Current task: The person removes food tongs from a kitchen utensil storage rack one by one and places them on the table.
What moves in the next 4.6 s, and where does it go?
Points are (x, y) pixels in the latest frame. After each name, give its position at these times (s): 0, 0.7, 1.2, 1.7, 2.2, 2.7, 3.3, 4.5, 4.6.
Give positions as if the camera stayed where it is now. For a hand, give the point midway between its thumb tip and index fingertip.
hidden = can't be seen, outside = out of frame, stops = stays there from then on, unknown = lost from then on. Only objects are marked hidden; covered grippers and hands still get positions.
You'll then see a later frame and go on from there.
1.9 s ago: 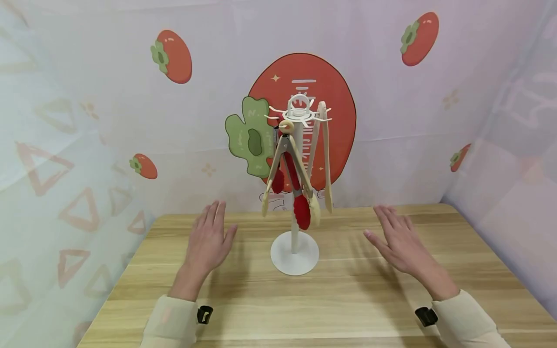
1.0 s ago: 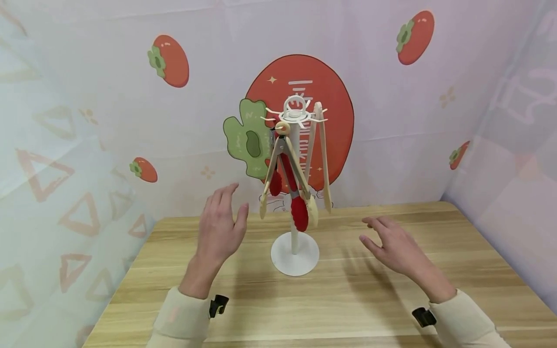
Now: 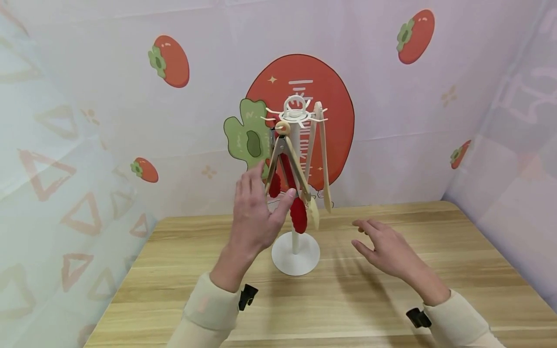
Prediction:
steel tongs with yellow tips: (287, 170) (289, 170) (288, 171) (284, 171) (275, 173) (262, 176) (248, 185) (235, 210) (235, 211)
left hand: (274, 175) (289, 172) (288, 169) (285, 165) (275, 165) (261, 168) (247, 176) (231, 203) (230, 205)
right hand: (350, 236) (350, 237) (349, 237) (346, 237) (347, 237) (346, 236) (345, 229) (343, 222) (343, 221)

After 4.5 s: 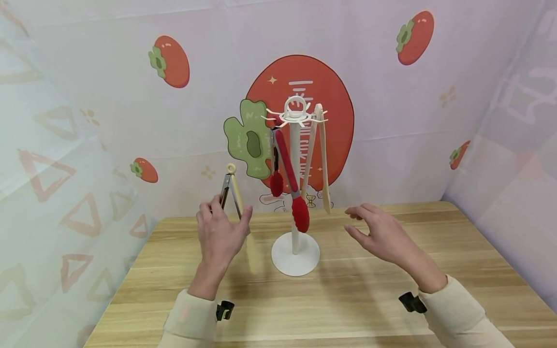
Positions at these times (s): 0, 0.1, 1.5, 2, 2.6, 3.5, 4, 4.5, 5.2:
steel tongs with yellow tips: (235, 211) (235, 212) (217, 234) (213, 240) (209, 247) (204, 255) (203, 257) (202, 259) (200, 262)
left hand: (231, 204) (230, 205) (211, 223) (208, 231) (205, 239) (201, 245) (200, 247) (199, 249) (198, 252)
right hand: (343, 223) (343, 222) (342, 210) (344, 207) (347, 203) (350, 200) (349, 198) (342, 190) (335, 186)

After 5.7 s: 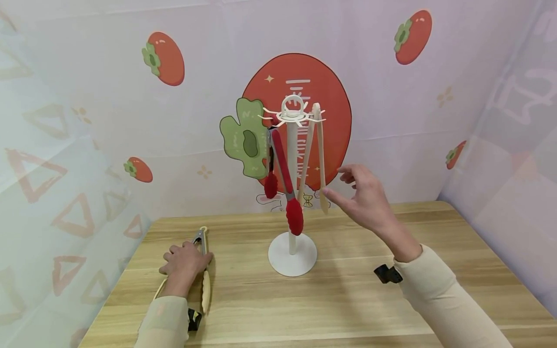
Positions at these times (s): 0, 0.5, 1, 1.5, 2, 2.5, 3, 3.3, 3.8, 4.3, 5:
left hand: (193, 254) (193, 254) (194, 254) (193, 253) (198, 243) (208, 236) (218, 237) (225, 237) (231, 238) (238, 237) (245, 238)
right hand: (328, 182) (325, 180) (323, 180) (321, 178) (318, 175) (315, 173) (311, 172) (309, 171) stops

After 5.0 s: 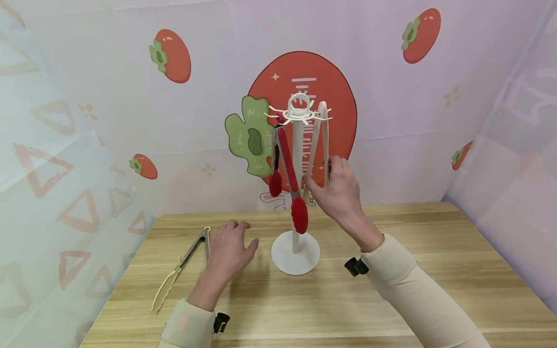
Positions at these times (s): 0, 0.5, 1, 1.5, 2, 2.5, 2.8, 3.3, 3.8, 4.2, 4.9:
beige plastic tongs: (319, 158) (323, 156) (334, 156) (346, 164) (356, 180) (363, 190) (366, 196) (376, 204) (385, 213) (388, 218) (395, 230)
left hand: (249, 236) (253, 233) (254, 232) (254, 230) (255, 218) (258, 207) (258, 202) (260, 196) (260, 192) (261, 191) unknown
right hand: (310, 169) (314, 167) (326, 164) (338, 176) (348, 190) (355, 198) (360, 204) (369, 212) (377, 220) (381, 224) (388, 236)

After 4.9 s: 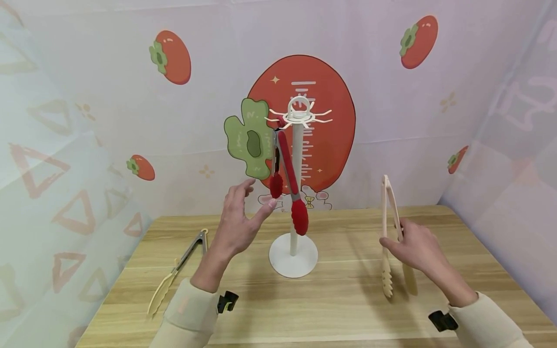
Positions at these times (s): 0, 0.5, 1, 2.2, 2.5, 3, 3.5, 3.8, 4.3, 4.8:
beige plastic tongs: (393, 233) (396, 239) (398, 245) (402, 259) (403, 260) (404, 262) (405, 265) stops
right hand: (385, 238) (390, 242) (391, 247) (394, 255) (395, 257) (396, 261) (396, 264) (396, 264) (396, 265) (395, 253)

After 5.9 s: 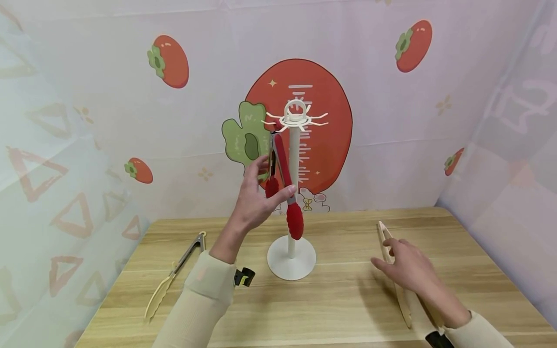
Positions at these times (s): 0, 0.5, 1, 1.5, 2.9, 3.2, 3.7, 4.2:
red silicone and steel tongs: (281, 179) (282, 178) (279, 179) (274, 178) (257, 192) (253, 202) (250, 218) (249, 231)
left hand: (276, 171) (278, 171) (276, 170) (270, 169) (253, 182) (249, 192) (247, 207) (245, 218)
right hand: (375, 253) (371, 251) (368, 249) (368, 252) (364, 253) (361, 254) (356, 256) (354, 257)

